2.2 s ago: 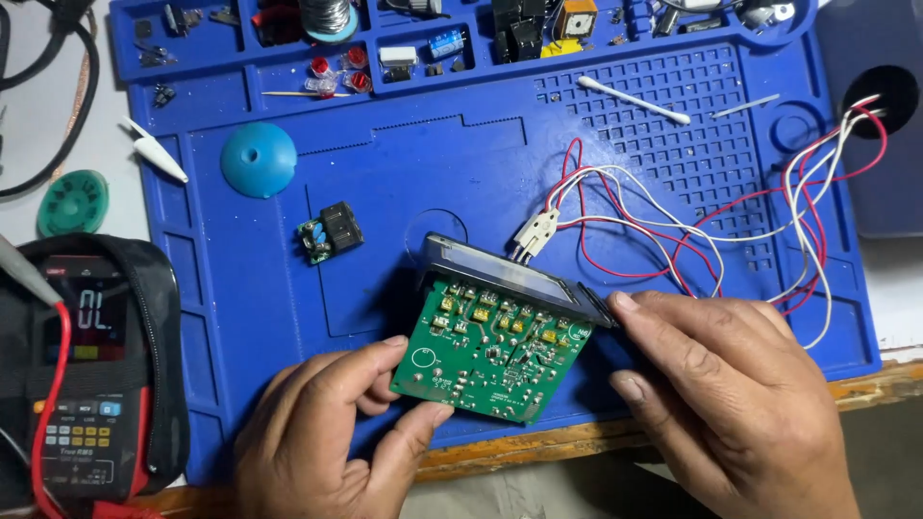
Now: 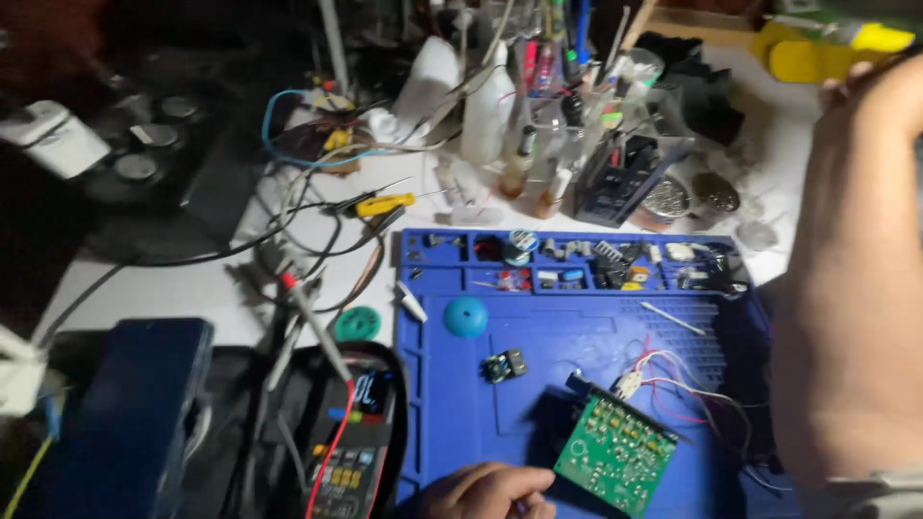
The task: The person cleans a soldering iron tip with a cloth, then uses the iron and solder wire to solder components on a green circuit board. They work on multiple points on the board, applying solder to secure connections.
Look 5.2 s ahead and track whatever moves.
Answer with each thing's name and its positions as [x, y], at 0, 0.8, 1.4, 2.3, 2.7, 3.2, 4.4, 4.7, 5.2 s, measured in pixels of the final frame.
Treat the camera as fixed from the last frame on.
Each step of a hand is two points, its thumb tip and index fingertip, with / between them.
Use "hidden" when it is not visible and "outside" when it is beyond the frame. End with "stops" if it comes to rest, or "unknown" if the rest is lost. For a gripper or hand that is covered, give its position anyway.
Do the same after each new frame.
yellow and blue soldering iron: [874, 37] [771, 297] [762, 294] [772, 316] [774, 320] [843, 296] [803, 322] [798, 328] [797, 312]
crumpled white cloth: [378, 127] hidden hidden [653, 382] [706, 409] [615, 402] [696, 383] [693, 404] [639, 419]
left hand: [535, 490]/[546, 470] [426, 146]/[416, 152] [397, 143]/[383, 122] [607, 369]/[596, 368] [661, 417]/[663, 386] [591, 399]/[585, 407] [654, 395]/[655, 347] [673, 438]/[662, 366] [633, 430]/[625, 415]
right hand: outside/[890, 48] [835, 228]/[783, 240] [818, 230]/[769, 249] [840, 277]/[792, 283] [846, 284]/[800, 283] outside/[865, 264] [886, 286]/[836, 281] [883, 290]/[827, 285] [884, 285]/[842, 278]

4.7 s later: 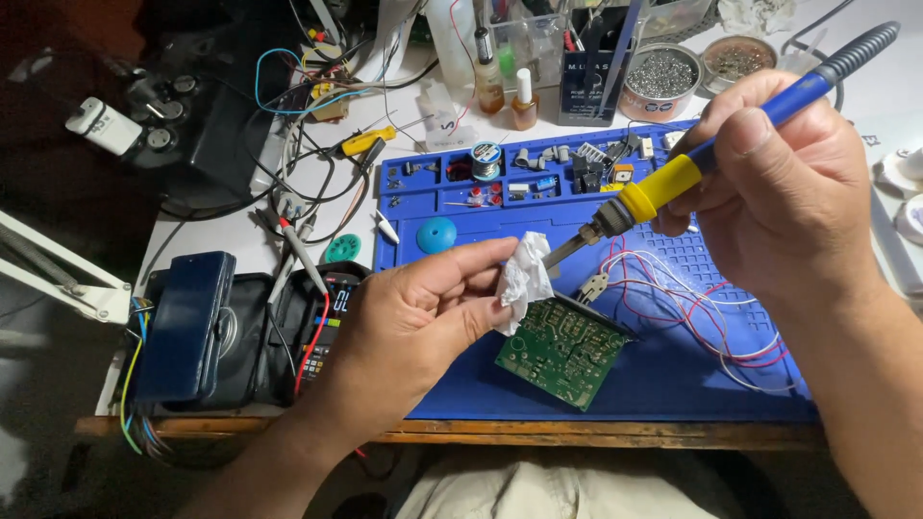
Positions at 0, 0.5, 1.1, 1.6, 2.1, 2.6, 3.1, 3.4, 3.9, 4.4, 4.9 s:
yellow and blue soldering iron: [660, 189] [671, 171] [664, 174] [650, 194] [684, 160] [680, 156] [689, 165] [765, 161] [867, 402] [832, 402] [831, 405]
crumpled white cloth: [525, 277] [506, 301] [499, 262] [518, 283] [404, 210] [332, 60] [374, 59] hidden hidden hidden hidden
left hand: [510, 311]/[520, 246] [505, 312]/[504, 300] [494, 271]/[499, 252] [514, 286]/[513, 289] [406, 212]/[392, 221] [330, 60]/[320, 75] [370, 55]/[352, 39] [420, 232]/[406, 194] [518, 396]/[489, 351] [521, 387]/[498, 348] [521, 386]/[499, 348]
right hand: [737, 122]/[706, 131] [752, 116]/[738, 121] [737, 112]/[726, 124] [721, 133]/[695, 146] [769, 95]/[737, 109] [759, 94]/[733, 107] [767, 104]/[733, 111] [874, 152]/[847, 153] [922, 410]/[909, 412] [896, 414]/[850, 421] [903, 418]/[872, 387]

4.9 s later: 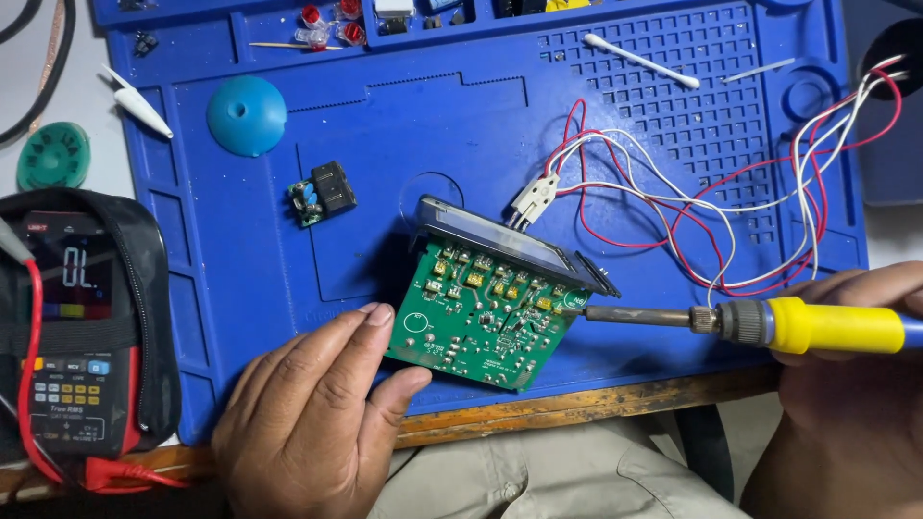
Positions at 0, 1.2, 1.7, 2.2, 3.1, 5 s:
green circuit board with black display panel: [490, 301] [489, 300] [511, 313] stops
yellow and blue soldering iron: [834, 327] [837, 322] hidden hidden outside [876, 339]
light blue solder wire spool: outside outside outside outside [415, 220] [469, 355]
left hand: [427, 364]/[385, 313] [423, 371]/[380, 315] outside outside [415, 303]/[378, 222] [469, 321]/[549, 310]

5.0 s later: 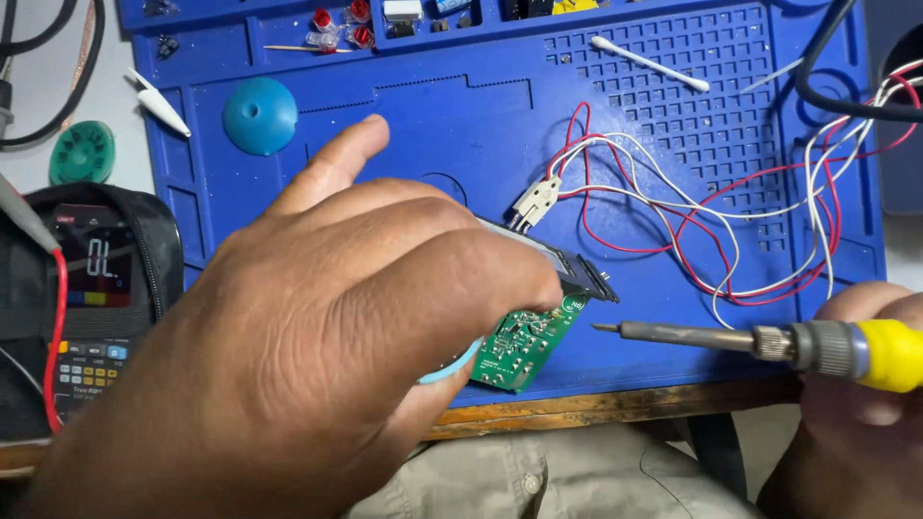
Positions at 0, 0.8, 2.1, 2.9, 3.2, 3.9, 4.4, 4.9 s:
green circuit board with black display panel: [525, 329] [542, 338] [545, 339] [547, 343] [548, 344] [554, 333] stops
yellow and blue soldering iron: [888, 355] [842, 311] [842, 290] [834, 274] [834, 275] [873, 298] [842, 292] [855, 301]
light blue solder wire spool: [453, 360] [489, 346] [504, 353] [508, 361] stops
left hand: [454, 327]/[526, 319] [453, 341]/[547, 288] [443, 336]/[535, 298] [454, 324]/[533, 288] [461, 320]/[538, 284] [471, 315]/[539, 284] [484, 311]/[546, 282] [491, 304]/[545, 276]
right hand: [875, 318]/[861, 346] [823, 329]/[830, 364] [868, 297]/[840, 325] [845, 263]/[837, 256] [852, 289]/[850, 282] [872, 265]/[856, 279] [844, 277]/[837, 277] [859, 259]/[846, 288]

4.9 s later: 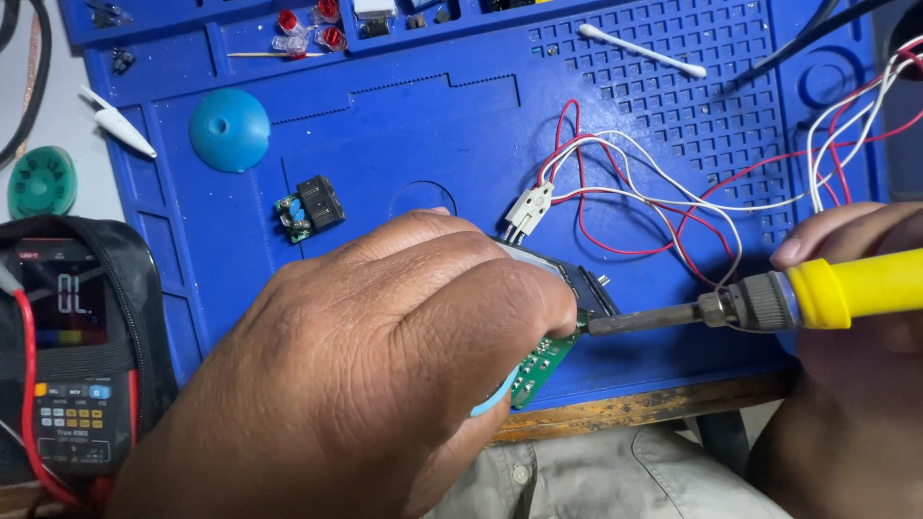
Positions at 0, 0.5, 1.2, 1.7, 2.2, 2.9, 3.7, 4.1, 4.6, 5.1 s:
green circuit board with black display panel: [545, 353] [503, 338] [529, 366] [547, 290] [547, 286] [549, 283] stops
yellow and blue soldering iron: [857, 288] [895, 346] [874, 325] [844, 334] [835, 316] [837, 317] [848, 326] [844, 325] [855, 329] [845, 326]
light blue solder wire spool: [496, 394] [429, 301] [464, 405] [500, 423] [505, 422] [506, 421] [507, 419] [512, 420] hidden hidden
left hand: [479, 327]/[534, 302] [459, 314]/[485, 275] [447, 338]/[506, 355] [462, 328]/[526, 336] [464, 333]/[529, 342] [471, 336]/[536, 349] [468, 336]/[526, 349] [474, 338]/[533, 349] [477, 338]/[537, 350] [484, 334]/[545, 350]
right hand: [860, 245]/[847, 274] [897, 352]/[885, 334] [894, 362]/[889, 353] [905, 350]/[866, 375] [912, 337]/[852, 341] [895, 319]/[855, 346] [902, 328]/[858, 345] [918, 325]/[864, 360] [873, 341]/[858, 359] [922, 341]/[876, 373]

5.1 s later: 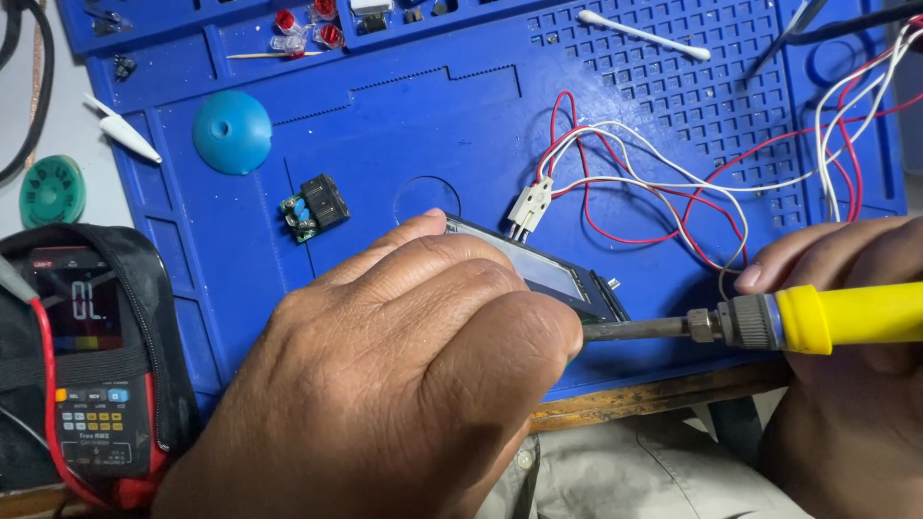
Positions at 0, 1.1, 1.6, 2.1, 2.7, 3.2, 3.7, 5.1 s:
yellow and blue soldering iron: [851, 316] [867, 332] [861, 332] [849, 329] [847, 328] [846, 324] [845, 329] [850, 336]
left hand: [484, 337]/[542, 353] [472, 339]/[528, 354] [472, 340]/[523, 354] [478, 339]/[528, 355] [474, 341]/[523, 359] [484, 335]/[534, 351] [477, 342]/[526, 359] [478, 335]/[522, 354]
right hand: outside/[884, 362] [898, 342]/[872, 351] [920, 342]/[867, 359] [900, 341]/[868, 363] [878, 337]/[850, 348] [883, 330]/[854, 351] [881, 333]/[845, 344] [905, 346]/[855, 355]

